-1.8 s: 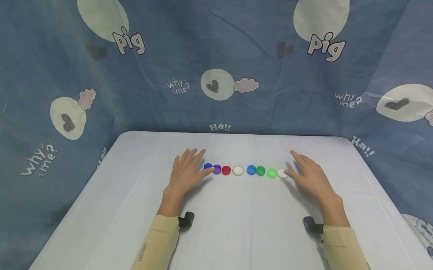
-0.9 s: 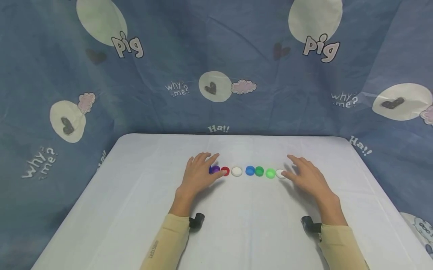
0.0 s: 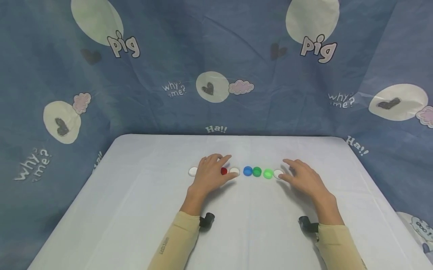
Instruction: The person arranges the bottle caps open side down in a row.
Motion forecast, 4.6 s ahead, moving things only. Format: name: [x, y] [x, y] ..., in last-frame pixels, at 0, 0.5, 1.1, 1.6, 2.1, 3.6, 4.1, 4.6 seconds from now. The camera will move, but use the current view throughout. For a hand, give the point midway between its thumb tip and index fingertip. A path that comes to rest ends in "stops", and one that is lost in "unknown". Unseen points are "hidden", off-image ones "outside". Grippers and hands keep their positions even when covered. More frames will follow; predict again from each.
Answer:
left hand: [227, 164] [237, 166] [248, 167] [255, 168] [262, 170] [271, 170] [272, 167] [271, 165]

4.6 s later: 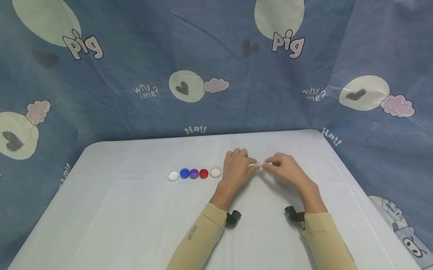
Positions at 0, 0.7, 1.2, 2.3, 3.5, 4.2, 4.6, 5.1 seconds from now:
left hand: [251, 163] [251, 165] [253, 163] [254, 166] [251, 170] [247, 169] [239, 168] [239, 170]
right hand: [257, 164] [258, 163] [258, 163] [256, 166] [256, 170] [252, 167] [246, 168] [244, 170]

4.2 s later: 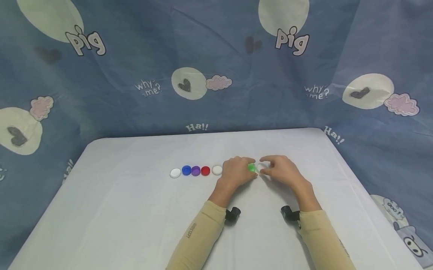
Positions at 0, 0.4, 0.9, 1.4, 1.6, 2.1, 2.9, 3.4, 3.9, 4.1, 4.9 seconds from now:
right hand: [254, 165] [248, 166] [246, 168] [247, 166] [247, 166] [248, 163] [249, 163] [248, 164] [246, 164] [246, 164] [247, 168]

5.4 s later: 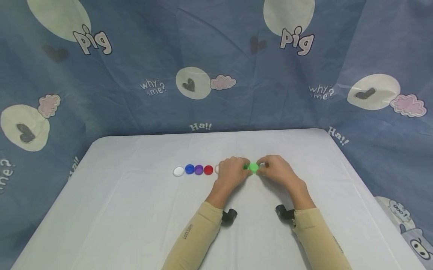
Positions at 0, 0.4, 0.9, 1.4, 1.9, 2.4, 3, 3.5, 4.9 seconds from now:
left hand: [244, 167] [239, 166] [235, 168] stops
right hand: [250, 168] [246, 166] [239, 168] stops

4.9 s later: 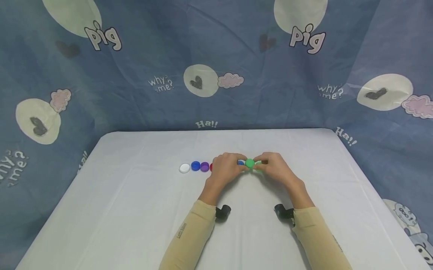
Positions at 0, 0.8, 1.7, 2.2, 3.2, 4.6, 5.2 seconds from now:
left hand: [242, 163] [242, 165] [236, 164] [230, 164] [233, 162] stops
right hand: [246, 164] [246, 166] [242, 164] [237, 165] stops

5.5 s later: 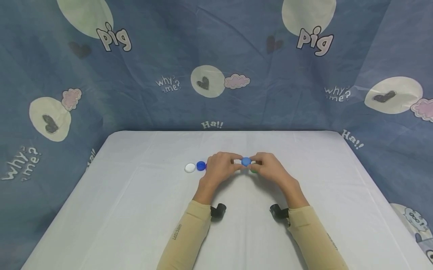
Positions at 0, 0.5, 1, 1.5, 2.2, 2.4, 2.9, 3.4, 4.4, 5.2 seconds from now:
left hand: [238, 161] [237, 162] [236, 164] [236, 166] [236, 165] [235, 165] [228, 165] [223, 165] [225, 163] [223, 161]
right hand: [241, 164] [241, 164] [240, 167] [240, 167] [241, 166] [239, 165] [232, 166] [229, 167] [228, 165] [230, 161]

